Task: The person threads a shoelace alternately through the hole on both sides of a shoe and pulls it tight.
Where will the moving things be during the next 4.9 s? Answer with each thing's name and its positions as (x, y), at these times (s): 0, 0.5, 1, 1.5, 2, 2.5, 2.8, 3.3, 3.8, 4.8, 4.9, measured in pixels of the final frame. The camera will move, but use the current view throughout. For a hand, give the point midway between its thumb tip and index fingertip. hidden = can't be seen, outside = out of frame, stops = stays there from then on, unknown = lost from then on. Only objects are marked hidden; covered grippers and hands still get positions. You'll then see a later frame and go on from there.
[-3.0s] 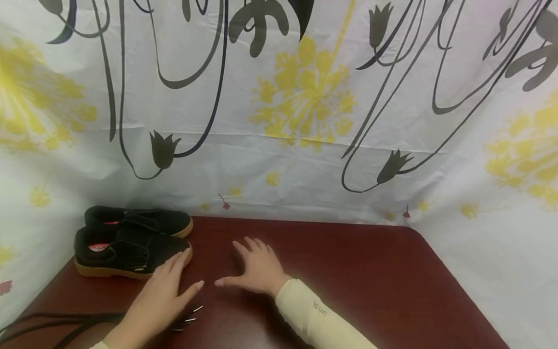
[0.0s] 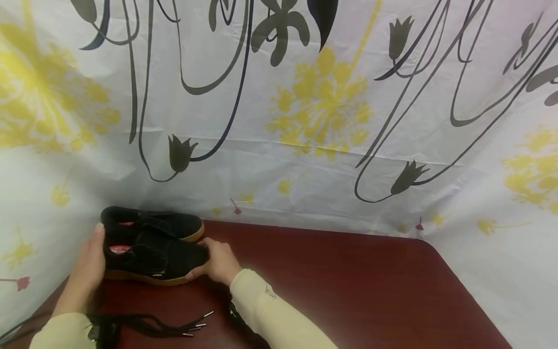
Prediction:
black shoe with tan sole: (154, 256) (184, 259) (227, 264) (265, 275) (304, 307) (311, 316) stops
black shoelace: (131, 321) (131, 321) (131, 321) (131, 321) (131, 321) (131, 321) (131, 321) (158, 296) (165, 292) (173, 291) (177, 289)
left hand: (102, 228) (139, 232) (186, 244) (225, 253) (260, 293) (266, 301) (225, 305) (213, 312) (214, 312) (216, 301) (218, 296)
right hand: (197, 262) (225, 266) (265, 272) (302, 287) (340, 314) (352, 324) (350, 324) (350, 324) (351, 323) (345, 323) (344, 325)

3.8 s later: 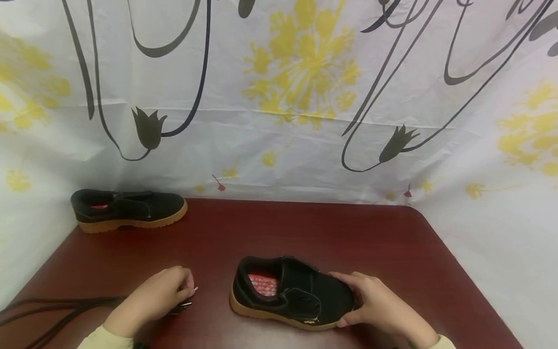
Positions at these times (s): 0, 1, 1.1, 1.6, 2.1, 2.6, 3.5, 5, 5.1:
black shoe with tan sole: (292, 293) (291, 292) (290, 292) (281, 284) (270, 270) (267, 258) (256, 247) stops
black shoelace: (87, 302) (90, 302) (91, 301) (84, 304) (98, 303) (108, 305) (111, 298) (107, 301) (106, 301)
left hand: (197, 293) (198, 283) (200, 278) (213, 251) (242, 236) (262, 256) (273, 275) (280, 278) (280, 277)
right hand: (336, 297) (329, 298) (328, 299) (317, 290) (305, 275) (295, 262) (283, 265) stops

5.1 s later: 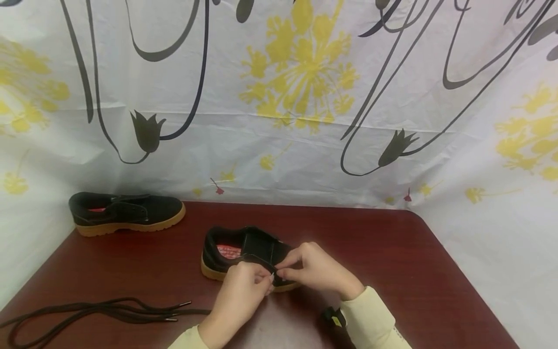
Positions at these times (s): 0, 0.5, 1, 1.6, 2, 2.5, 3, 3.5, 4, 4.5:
black shoelace: (100, 306) (100, 307) (102, 308) (103, 307) (234, 300) (234, 302) (235, 300) (244, 295) (281, 230) (286, 218)
left hand: (278, 282) (274, 281) (277, 280) (278, 279) (253, 261) (251, 263) stops
right hand: (282, 274) (281, 269) (280, 272) (280, 271) (280, 264) (276, 271) (276, 265) (281, 232) (291, 184) (310, 126)

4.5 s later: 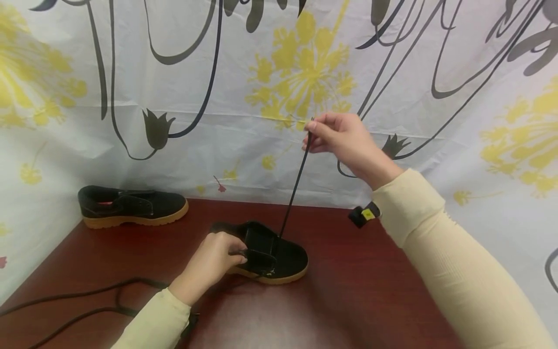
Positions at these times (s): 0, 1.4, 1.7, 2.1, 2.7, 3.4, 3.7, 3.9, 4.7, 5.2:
black shoelace: (289, 208) (288, 223) (296, 233) (236, 282) (237, 281) (239, 282) (242, 281) (242, 281) (279, 228) (277, 213)
left hand: (252, 257) (272, 220) (277, 232) (279, 226) (279, 224) (279, 232) (280, 232) (280, 231) (282, 214) (283, 184)
right hand: (311, 127) (298, 183) (290, 207) (283, 228) (280, 237) (279, 236) (279, 236) (279, 236) (287, 230) (291, 226)

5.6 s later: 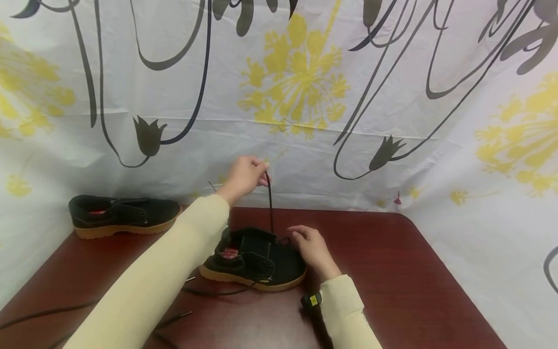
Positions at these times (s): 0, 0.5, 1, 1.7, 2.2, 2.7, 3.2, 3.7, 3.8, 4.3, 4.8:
black shoelace: (271, 213) (270, 204) (269, 195) (268, 184) (272, 178) (273, 184) (267, 207) (283, 218) (227, 288) (225, 288) (277, 232)
left hand: (273, 168) (269, 146) (266, 128) (263, 86) (275, 70) (280, 89) (278, 151) (276, 204) (275, 207) (262, 216) (264, 253)
right hand: (294, 231) (291, 232) (285, 236) (279, 238) (280, 239) (281, 237) (285, 189) (276, 212) (273, 219) (265, 243) (271, 251)

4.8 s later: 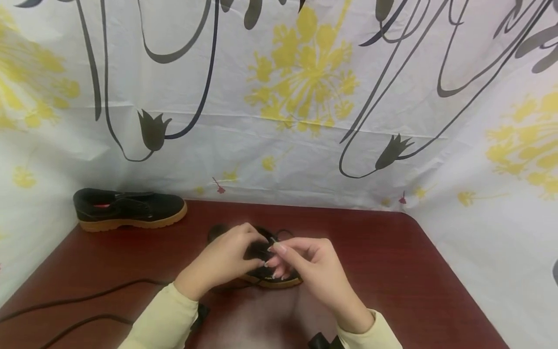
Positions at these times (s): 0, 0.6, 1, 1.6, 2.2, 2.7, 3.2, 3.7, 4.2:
black shoelace: (284, 232) (289, 232) (289, 233) (289, 232) (291, 233) (294, 233) (293, 233) (292, 233) (252, 243)
left hand: (270, 252) (268, 259) (268, 260) (269, 260) (257, 253) (270, 264) (271, 255) (260, 232) (238, 220)
right hand: (279, 251) (279, 259) (276, 268) (274, 274) (272, 273) (269, 274) (269, 275) (277, 271) (283, 258)

